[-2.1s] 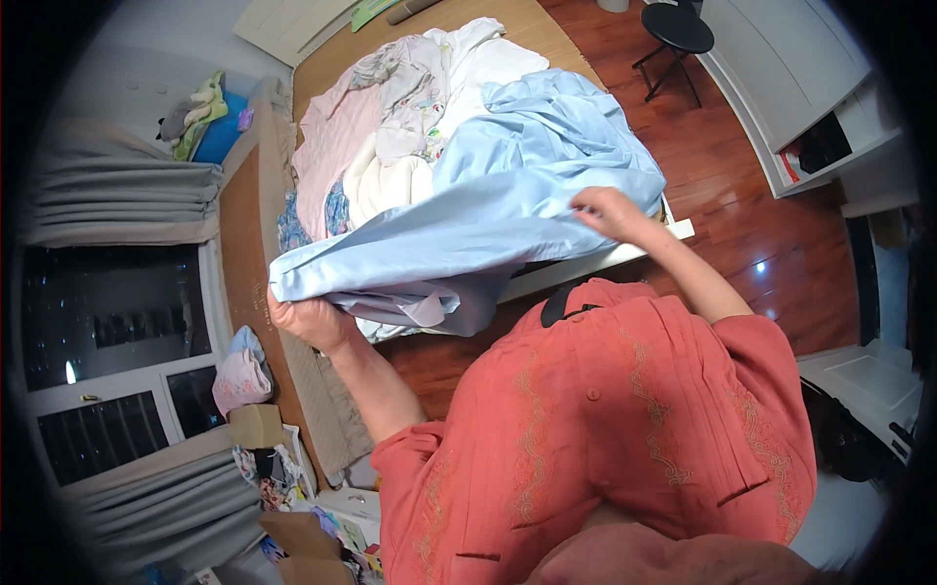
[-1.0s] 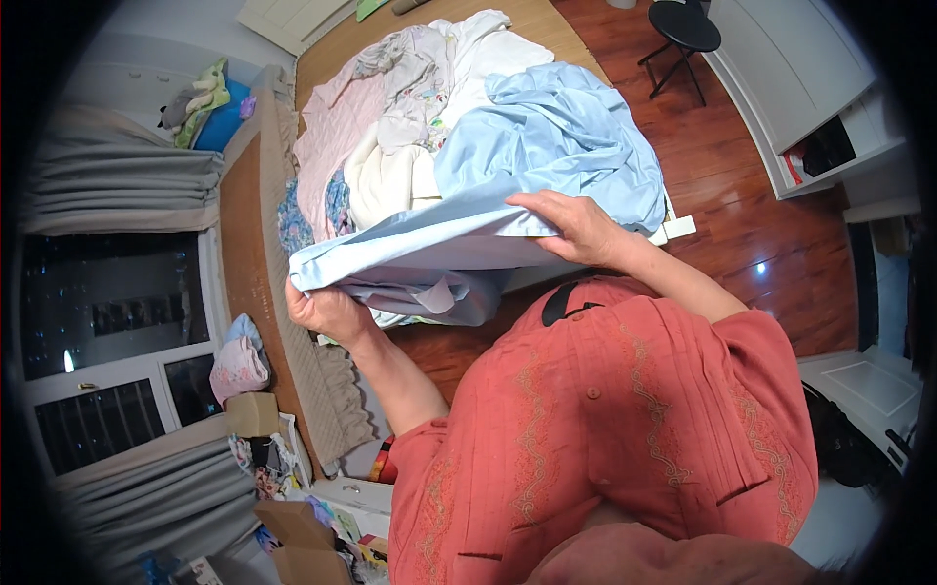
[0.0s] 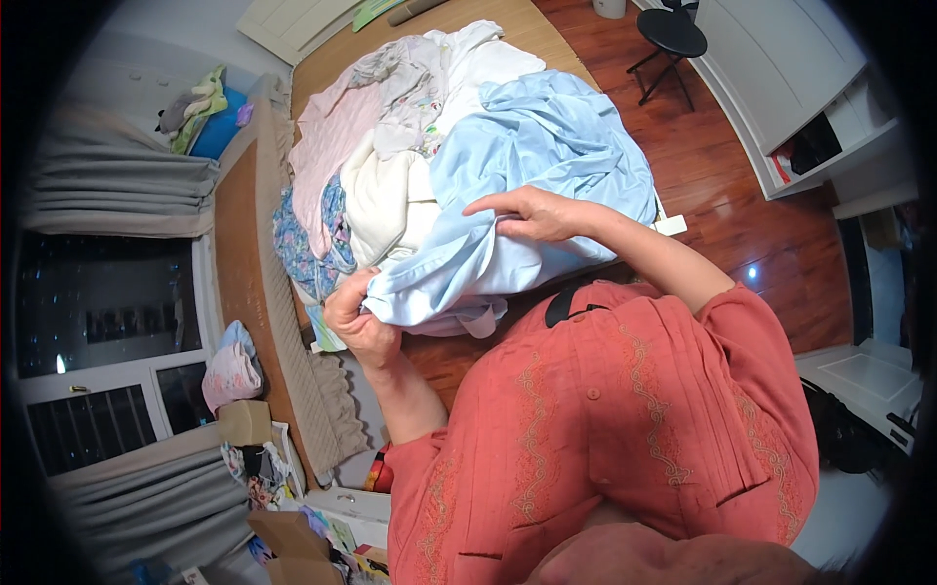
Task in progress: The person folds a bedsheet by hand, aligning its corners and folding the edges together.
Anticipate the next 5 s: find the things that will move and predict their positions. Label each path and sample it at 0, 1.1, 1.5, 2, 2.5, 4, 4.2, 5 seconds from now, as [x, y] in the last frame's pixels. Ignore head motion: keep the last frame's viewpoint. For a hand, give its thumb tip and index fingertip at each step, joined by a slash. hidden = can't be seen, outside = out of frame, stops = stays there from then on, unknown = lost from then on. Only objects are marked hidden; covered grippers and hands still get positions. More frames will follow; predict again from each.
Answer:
light blue bedsheet: [520, 175] [513, 198] [509, 207] [505, 207] [504, 202] [493, 194] [503, 194] [450, 210]
left hand: [385, 281]/[381, 276] [371, 265]/[362, 267] [270, 286]/[285, 302] [207, 298]/[234, 313] [278, 207]/[294, 244] [278, 248]/[295, 285] [268, 248]/[286, 283] [109, 257]/[135, 272]
right hand: [502, 230]/[473, 218] [624, 114]/[629, 117] [692, 114]/[694, 119] [683, 130]/[684, 133] [568, 168]/[566, 157] [516, 224]/[517, 218] [530, 256]/[527, 247] [598, 182]/[596, 180]

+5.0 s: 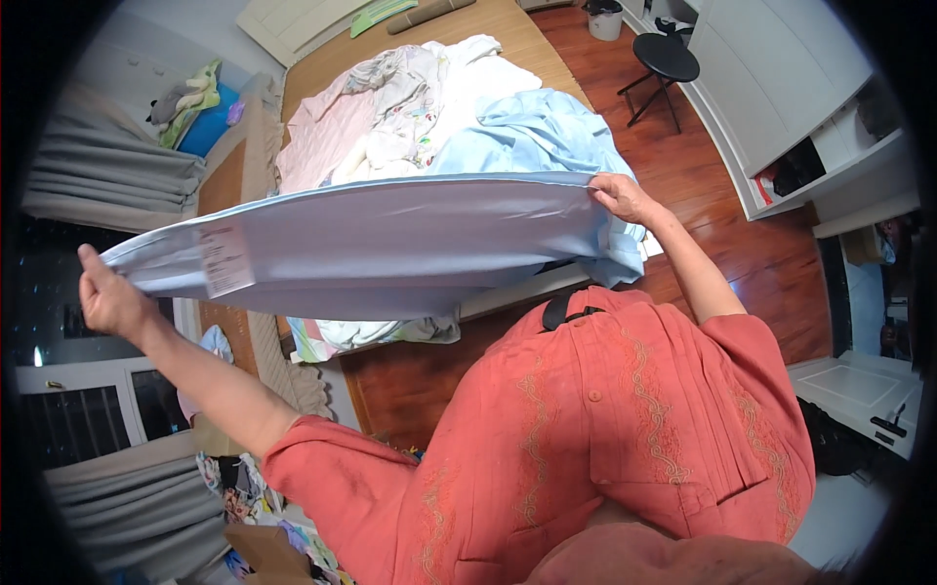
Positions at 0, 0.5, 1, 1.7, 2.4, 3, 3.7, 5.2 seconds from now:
light blue bedsheet: [461, 219] [474, 220] [501, 204] [529, 190] [514, 202] [577, 226] [534, 210] [474, 238]
left hand: [92, 244]/[119, 264] [320, 204]/[298, 199] [535, 283]/[531, 241] [468, 252]/[467, 255] [312, 263]/[331, 275] [310, 308]/[324, 315] [418, 282]/[421, 269] [247, 312]/[249, 288]
right hand: [594, 199]/[592, 197] [572, 193]/[567, 200] [534, 273]/[531, 272] [546, 277]/[541, 266] [581, 251]/[589, 247] [782, 291]/[777, 278] [677, 245]/[672, 226] [602, 276]/[599, 272]

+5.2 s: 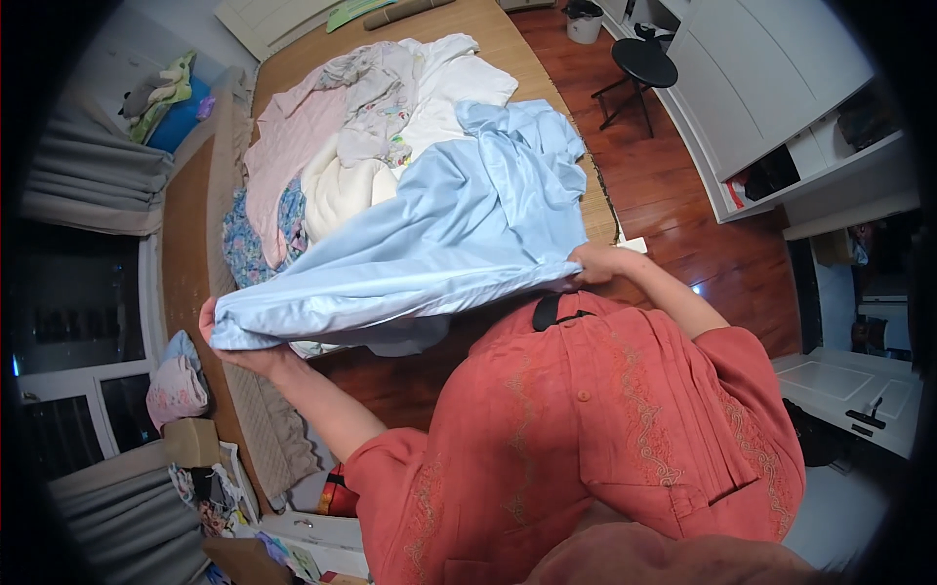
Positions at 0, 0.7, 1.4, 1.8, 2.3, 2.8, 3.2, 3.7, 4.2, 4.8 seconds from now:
light blue bedsheet: [454, 241] [450, 151] [459, 241] [472, 216] [472, 213] [491, 206] [518, 175] [504, 184] [459, 201] [408, 227]
left hand: [217, 319]/[219, 294] [201, 230]/[199, 214] [280, 305]/[274, 293] [453, 296]/[457, 261] [453, 296]/[452, 285] [399, 282]/[392, 274] [400, 269]/[394, 261] [395, 267]/[389, 265] [329, 243]/[332, 236] [287, 267]/[304, 248]
right hand: [579, 280]/[576, 275] [778, 49]/[769, 20] [564, 233]/[555, 229] [480, 264]/[477, 260] [481, 278]/[484, 267] [494, 213]/[486, 203] [494, 218]/[489, 210] [523, 217]/[512, 206] [518, 201]/[511, 196] [476, 180]/[475, 172]

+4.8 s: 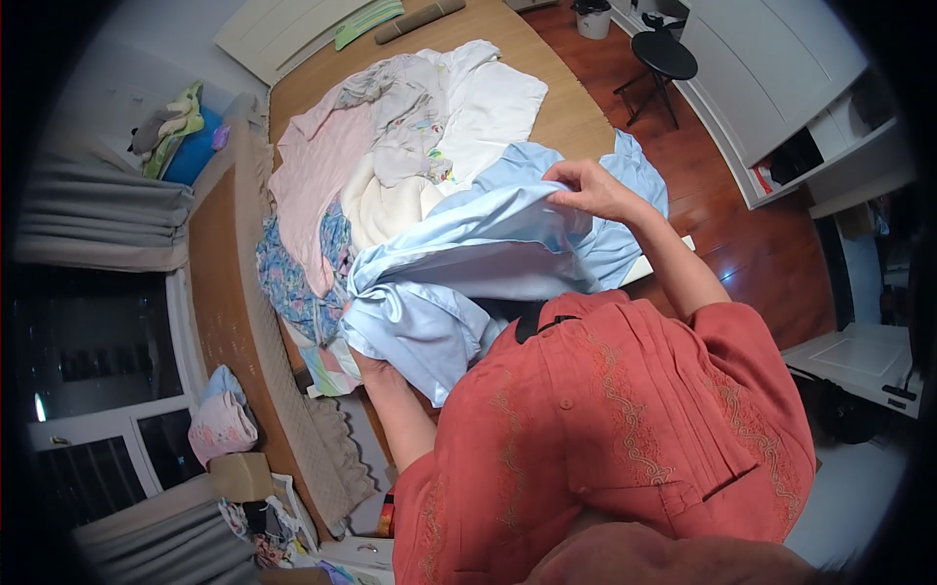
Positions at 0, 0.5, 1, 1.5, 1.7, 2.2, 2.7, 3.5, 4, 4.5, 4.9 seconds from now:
light blue bedsheet: [483, 256] [511, 232] [568, 199] [583, 199] [584, 196] [581, 196] [579, 198] [584, 201] [550, 223] [532, 220] [522, 221]
left hand: [352, 308]/[368, 287] [377, 291]/[393, 271] [421, 263]/[436, 250] [435, 255]/[451, 245] [435, 257]/[451, 248] [439, 268]/[453, 258] [443, 272]/[459, 263] [448, 271]/[465, 260] [464, 266]/[479, 258] [467, 260]/[480, 254] [412, 250]/[419, 221]
right hand: [549, 201]/[544, 193] [580, 169]/[580, 161] [556, 243]/[544, 209] [546, 242]/[533, 211] [540, 242]/[524, 210] [536, 245]/[518, 216] [536, 247]/[517, 218] [524, 229]/[503, 216] [532, 232]/[523, 222] [537, 242]/[517, 235] [565, 170]/[558, 156]

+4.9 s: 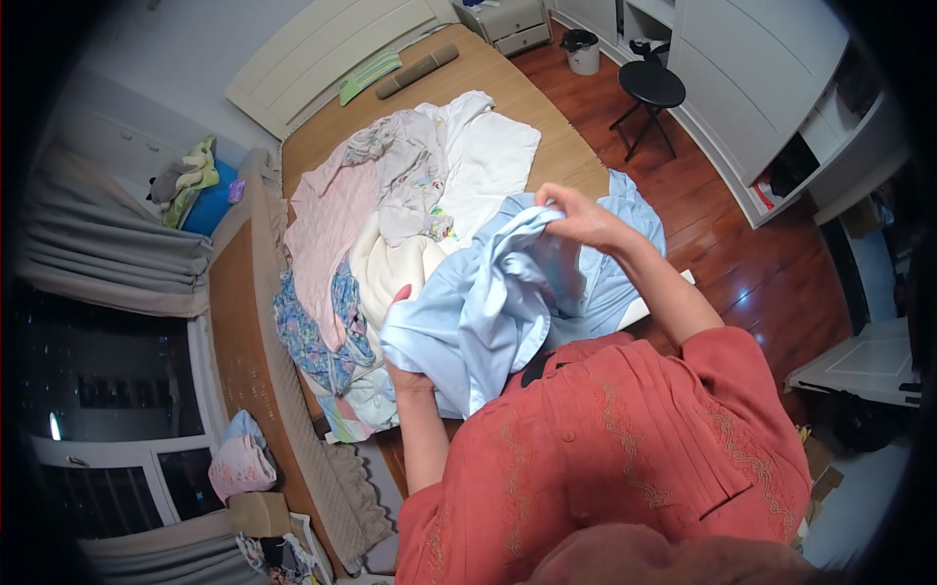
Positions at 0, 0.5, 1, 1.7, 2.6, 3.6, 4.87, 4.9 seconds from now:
light blue bedsheet: [505, 285] [502, 277] [504, 266] [495, 270] [505, 270] [492, 292] stops
left hand: [408, 315]/[414, 289] [334, 299]/[347, 276] [358, 260]/[372, 244] [372, 276]/[385, 252] [433, 323]/[428, 298] [384, 343]/[374, 320] [348, 323]/[342, 308] [354, 321]/[344, 305]
right hand: [544, 232]/[537, 219] [583, 187]/[582, 161] [523, 307]/[511, 288] [510, 281]/[499, 280] [551, 261]/[537, 259] [567, 273]/[562, 265] [558, 269]/[568, 262] [554, 269]/[561, 264]

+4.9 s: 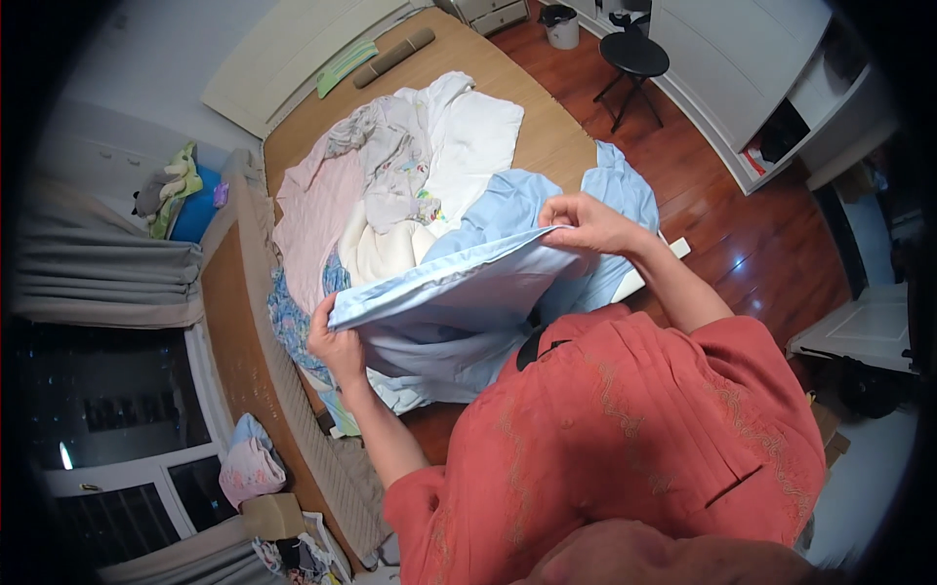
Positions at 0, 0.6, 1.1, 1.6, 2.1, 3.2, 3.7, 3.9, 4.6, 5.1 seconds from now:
light blue bedsheet: [490, 273] [541, 235] [536, 238] [509, 266] [494, 283] [505, 271] [532, 253] [537, 253] [534, 253] [528, 254]
left hand: [347, 310]/[336, 294] [521, 311]/[515, 305] [443, 333]/[441, 328] [339, 376]/[355, 368] [283, 389]/[297, 375] [460, 313]/[467, 305] [437, 314]/[444, 310] [426, 315]/[427, 302] [466, 379]/[459, 351] [476, 390]/[471, 358]
right hand: [549, 242]/[555, 237] [531, 302]/[527, 298] [538, 273]/[519, 264] [580, 197]/[567, 188] [597, 198]/[585, 193] [529, 260]/[529, 259] [544, 302]/[536, 292] [556, 310]/[551, 305] [563, 296]/[554, 295] [538, 312]/[529, 314]

